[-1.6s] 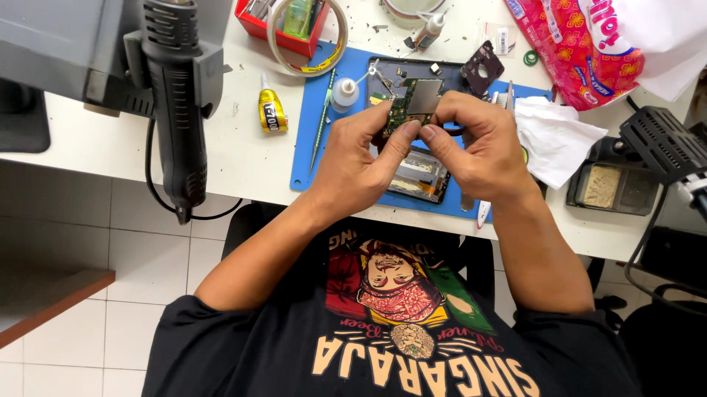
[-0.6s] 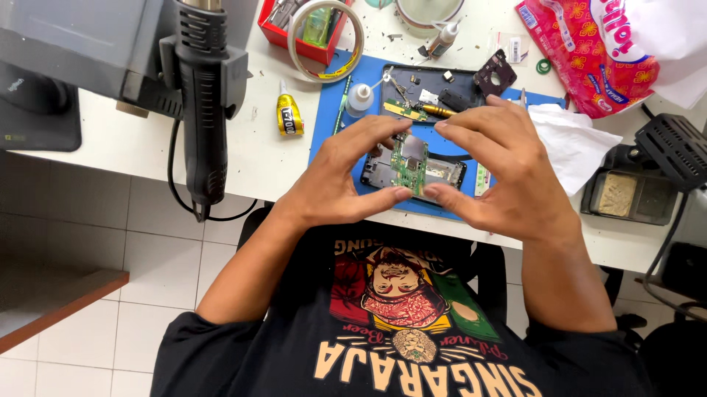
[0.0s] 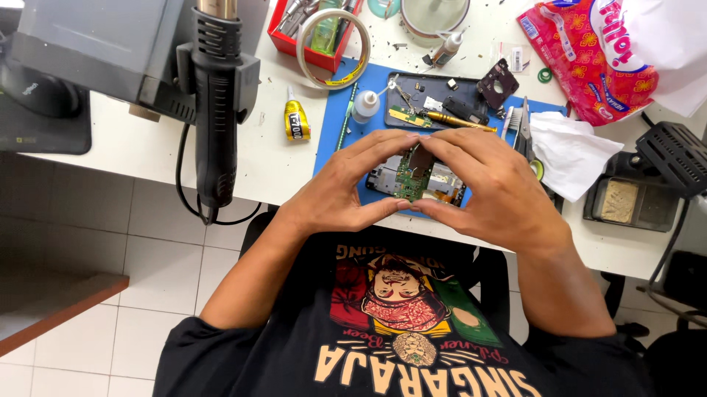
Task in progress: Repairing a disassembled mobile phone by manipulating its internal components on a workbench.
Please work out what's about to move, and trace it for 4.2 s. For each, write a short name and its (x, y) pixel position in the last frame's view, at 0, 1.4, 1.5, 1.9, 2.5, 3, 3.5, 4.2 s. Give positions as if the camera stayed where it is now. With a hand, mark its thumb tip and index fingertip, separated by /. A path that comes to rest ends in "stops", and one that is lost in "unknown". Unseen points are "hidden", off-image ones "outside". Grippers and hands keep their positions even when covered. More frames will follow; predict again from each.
green phone circuit board: (414, 172) (392, 170) (393, 169) (403, 167) (413, 162) (411, 163) (396, 169) (385, 168)
black phone frame with metal plate: (415, 181) (399, 176) (400, 175) (407, 175) (421, 174) (421, 175) (406, 174) (396, 172)
left hand: (406, 200)/(419, 139) (364, 160)/(370, 153) (370, 159)/(372, 156) (388, 160)/(390, 151) (402, 151)/(399, 151) (396, 151)/(395, 151) (362, 144)/(369, 135) (361, 153)/(366, 145)
right hand: (411, 201)/(423, 142) (401, 195)/(399, 149) (401, 195)/(399, 147) (405, 191)/(409, 143) (411, 183)/(419, 137) (407, 186)/(416, 140) (403, 191)/(403, 155) (391, 188)/(394, 157)

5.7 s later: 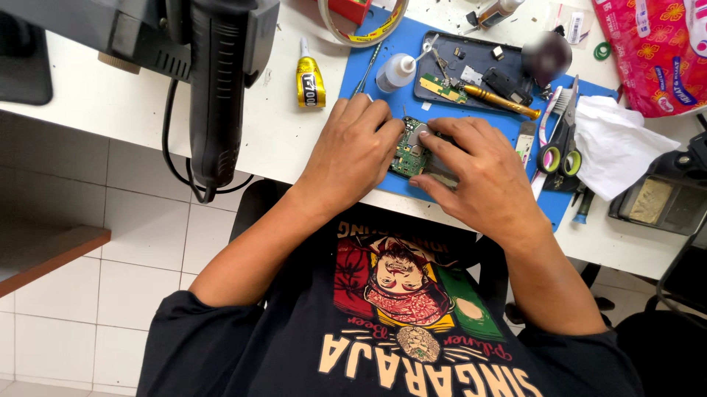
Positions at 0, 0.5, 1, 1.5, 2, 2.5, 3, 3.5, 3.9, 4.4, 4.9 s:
left hand: (398, 132)/(394, 134) (396, 132)/(391, 136) (395, 130)/(388, 140) (396, 131)/(388, 141) (396, 131)/(389, 142) (396, 131)/(391, 141) (395, 134)/(392, 142) (397, 136)/(396, 140) (398, 138)/(404, 135) (401, 139)/(400, 138) (404, 150)/(401, 144)

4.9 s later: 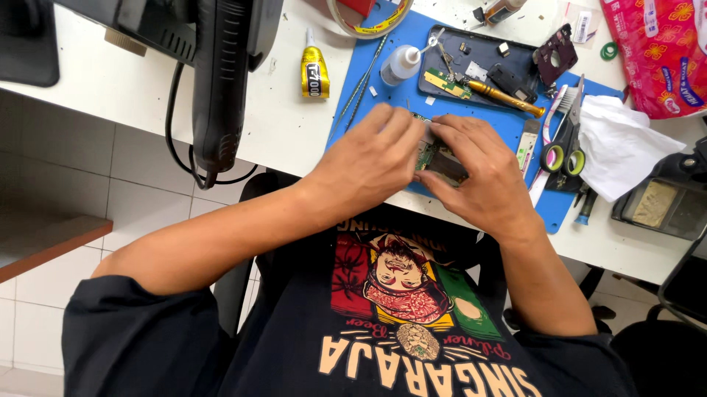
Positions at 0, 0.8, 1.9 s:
left hand: (406, 143)/(403, 138) (373, 143)/(389, 136) (393, 162)/(406, 121)
right hand: (413, 164)/(431, 127) (411, 171)/(423, 140) (414, 165)/(421, 142)

